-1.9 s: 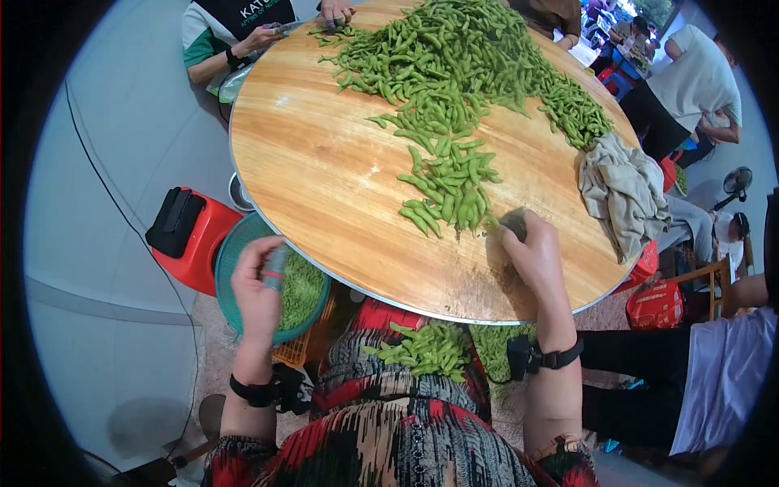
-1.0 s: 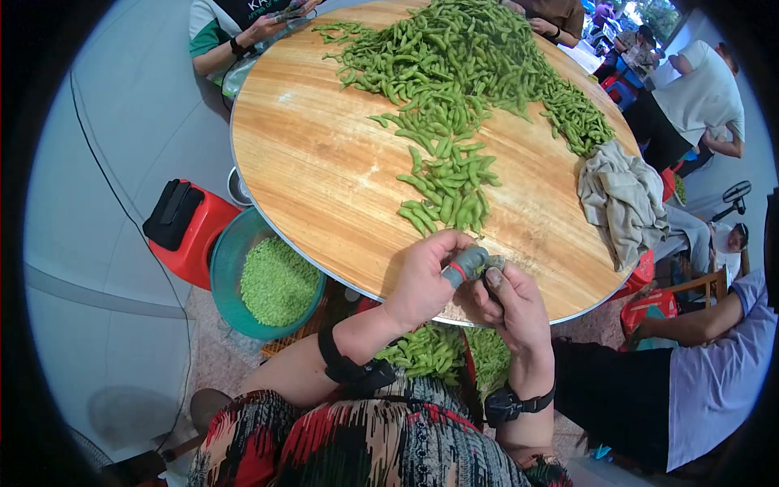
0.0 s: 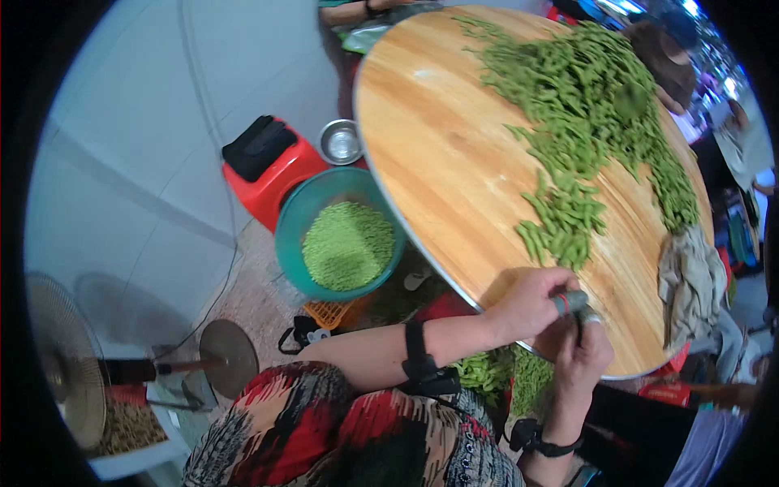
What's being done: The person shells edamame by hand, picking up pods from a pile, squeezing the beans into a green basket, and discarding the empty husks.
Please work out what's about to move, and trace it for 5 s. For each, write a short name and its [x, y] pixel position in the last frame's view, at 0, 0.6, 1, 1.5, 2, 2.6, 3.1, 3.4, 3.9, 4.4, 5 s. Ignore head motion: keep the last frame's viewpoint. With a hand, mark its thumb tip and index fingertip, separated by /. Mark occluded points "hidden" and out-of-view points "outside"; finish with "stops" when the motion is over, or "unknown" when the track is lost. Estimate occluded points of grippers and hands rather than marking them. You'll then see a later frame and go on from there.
small black shelling tool: [579, 331] [588, 324] [594, 318] [596, 320] [600, 326] [534, 367] [603, 263] [607, 309] [590, 318] [569, 328] [567, 332]
green edamame pod: hidden hidden hidden hidden hidden hidden [580, 263] [578, 270] [573, 283] [568, 299] [571, 290]
left hand: [577, 303]/[573, 302] [570, 294]/[575, 291] [559, 291]/[566, 282] [566, 299]/[577, 287] [570, 311]/[584, 301] [567, 271]/[567, 273] [576, 293]/[583, 275] [572, 321]/[598, 294] [578, 298]/[579, 287] [572, 285]/[569, 291] [576, 310]/[574, 303]
right hand: [573, 322]/[576, 317] [580, 322]/[586, 327] [590, 309]/[578, 325] [592, 311]/[584, 321] [594, 316]/[584, 323] [521, 377]/[521, 366] [591, 265]/[602, 262] [593, 300]/[589, 308] [575, 311]/[570, 302] [585, 311]/[566, 322] [571, 318]/[562, 317]

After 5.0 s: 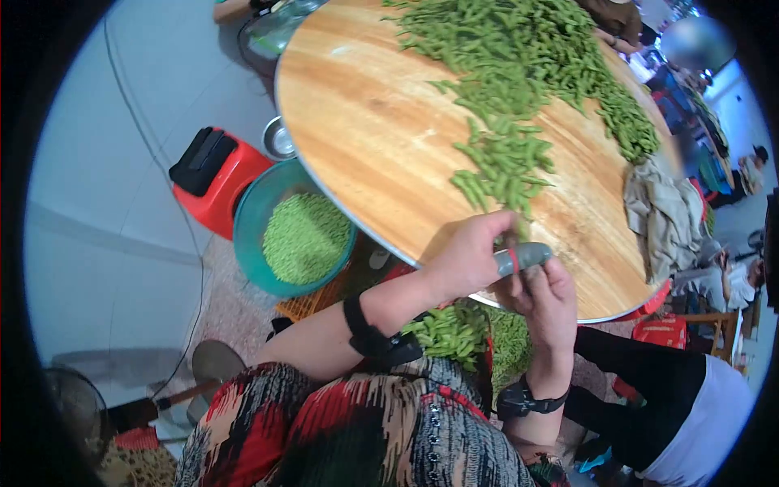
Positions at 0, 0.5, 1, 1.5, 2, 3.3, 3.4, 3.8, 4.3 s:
small black shelling tool: [527, 280] [544, 276] [556, 261] [552, 263] hidden [592, 276] [595, 279] [554, 225] hidden
green edamame pod: [521, 234] [522, 236] [529, 234] [534, 258] [532, 261] [554, 271] [556, 273] hidden hidden
green edamame pod: hidden hidden hidden hidden hidden hidden hidden [532, 211] [537, 247]
left hand: [530, 254]/[528, 246] [526, 257]/[533, 225] [516, 250]/[533, 214] [529, 267]/[547, 230] [515, 268]/[540, 226] [528, 244]/[531, 245] [531, 240]/[532, 242] [510, 218]/[517, 221] [522, 242]/[536, 221]
right hand: [528, 263]/[517, 265] [541, 253]/[534, 273] [542, 254]/[550, 259] [541, 257]/[546, 250] [547, 243]/[546, 238] [580, 268]/[584, 254] [584, 271]/[587, 256] [544, 217]/[554, 219] [548, 252]/[538, 259]

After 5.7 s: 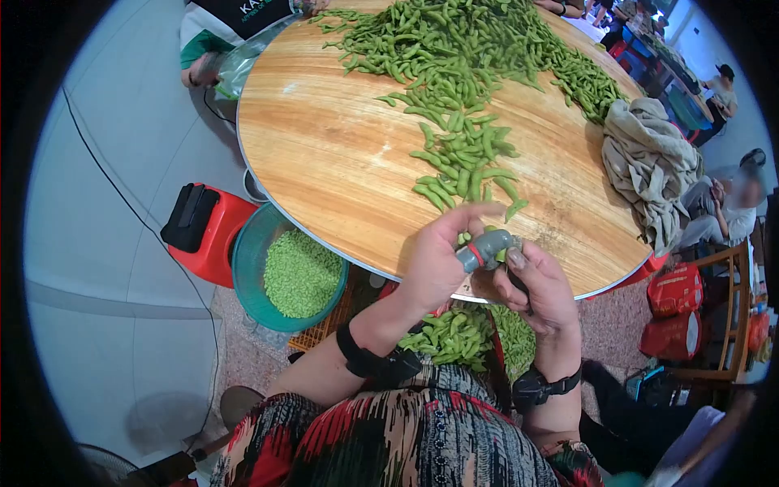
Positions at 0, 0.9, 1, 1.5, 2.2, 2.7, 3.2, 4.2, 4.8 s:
small black shelling tool: [517, 281] [526, 280] [526, 279] [531, 255] [535, 227] [532, 281] [523, 278] hidden hidden
green edamame pod: [500, 253] [521, 224] [525, 229] [509, 235] hidden hidden hidden hidden hidden
green edamame pod: hidden hidden hidden hidden [485, 222] [514, 253] [509, 255] [515, 264] [518, 274]
left hand: [499, 243]/[503, 224] [505, 233]/[510, 221] [517, 238]/[526, 234] [518, 253]/[520, 239] [475, 230]/[491, 219] [511, 253]/[521, 233] [507, 244]/[512, 237] [502, 265]/[517, 231] [504, 266]/[516, 247]
right hand: [514, 247]/[499, 258] [524, 252]/[511, 270] [527, 250]/[516, 263] [526, 248]/[517, 255] [524, 227]/[530, 221] [527, 250]/[514, 260] [520, 252]/[509, 264] [532, 234]/[524, 236] [527, 244]/[527, 238]

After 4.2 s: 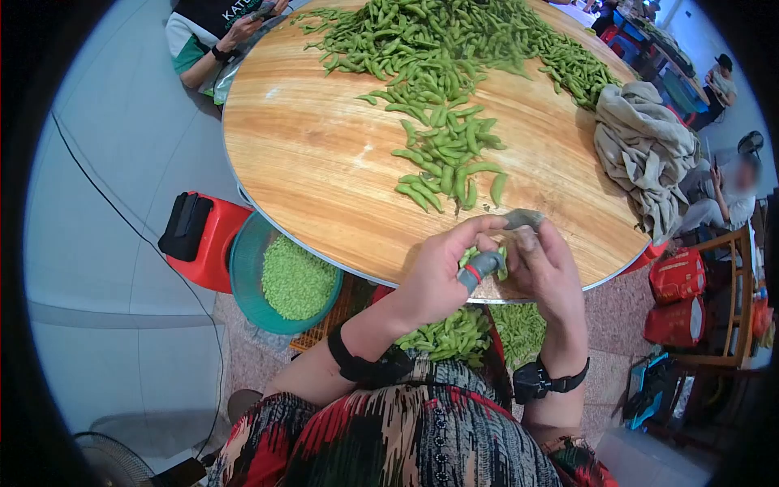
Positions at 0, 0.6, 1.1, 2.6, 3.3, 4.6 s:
small black shelling tool: hidden hidden [519, 195] hidden [529, 232] [520, 259]
green edamame pod: hidden hidden hidden [476, 255] [486, 235] hidden
left hand: [487, 264]/[502, 228] [489, 266]/[500, 246] [252, 252]/[255, 238] [481, 238]/[480, 243] [484, 257]/[488, 218] [480, 286]/[499, 264]
right hand: [518, 231]/[510, 233] [513, 242]/[513, 235] [509, 195]/[511, 177] [490, 254]/[477, 265] [510, 221]/[517, 214] [497, 255]/[493, 242]

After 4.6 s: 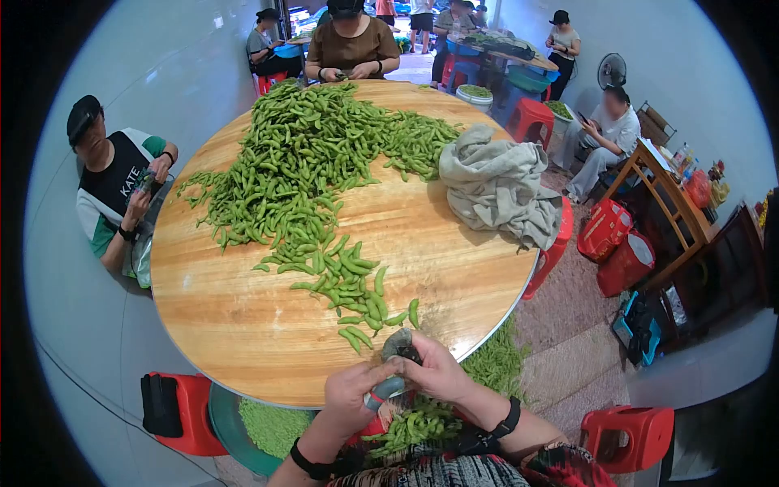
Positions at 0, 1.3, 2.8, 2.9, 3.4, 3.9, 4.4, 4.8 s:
small black shelling tool: [410, 354] [418, 367] [417, 371] [418, 370] [426, 361] [433, 346] [427, 348] [421, 348]
green edamame pod: hidden hidden [389, 357] [392, 355] [391, 341] [397, 337] [403, 371] [399, 378]
left hand: [395, 383]/[398, 364] [391, 375]/[398, 369] [389, 356]/[390, 352] [396, 357]/[393, 350] [399, 357]/[397, 337] [383, 348]/[392, 333] [397, 359]/[399, 353] [382, 360]/[393, 357]
right hand: [391, 361]/[387, 352] [404, 371]/[402, 360] [405, 354]/[402, 369] [404, 354]/[400, 367] [410, 344]/[399, 345] [416, 350]/[419, 362] [407, 370]/[414, 380] [411, 371]/[405, 387]

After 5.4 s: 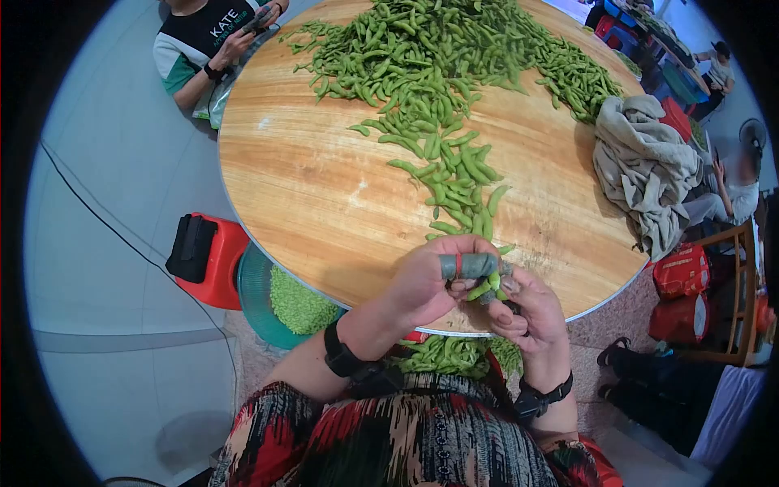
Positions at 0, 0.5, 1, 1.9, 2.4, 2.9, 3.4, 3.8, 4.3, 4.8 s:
small black shelling tool: [512, 306] [516, 282] [519, 262] [495, 311] [506, 293] [517, 274] [508, 310] [526, 244] [517, 264] [498, 309]
green edamame pod: [486, 287] [479, 269] hidden hidden hidden hidden hidden hidden hidden hidden
green edamame pod: [503, 250] [503, 250] [492, 248] [481, 286] [477, 266] [483, 286] hidden hidden hidden hidden
left hand: [480, 257]/[492, 259] [463, 274]/[471, 263] [487, 307]/[496, 281] [474, 278]/[475, 274] [485, 286]/[485, 271] [475, 301]/[495, 248] [476, 299]/[494, 281] [446, 251]/[448, 239] [481, 284]/[489, 254] [473, 256]/[473, 260]
right hand: [509, 276]/[486, 281] [488, 290]/[483, 290] [499, 260]/[507, 251] [491, 288]/[482, 305] [492, 287]/[486, 296] [496, 275]/[497, 259] [500, 268]/[497, 258] [506, 241]/[520, 226] [493, 263]/[496, 260] [495, 281]/[484, 304]

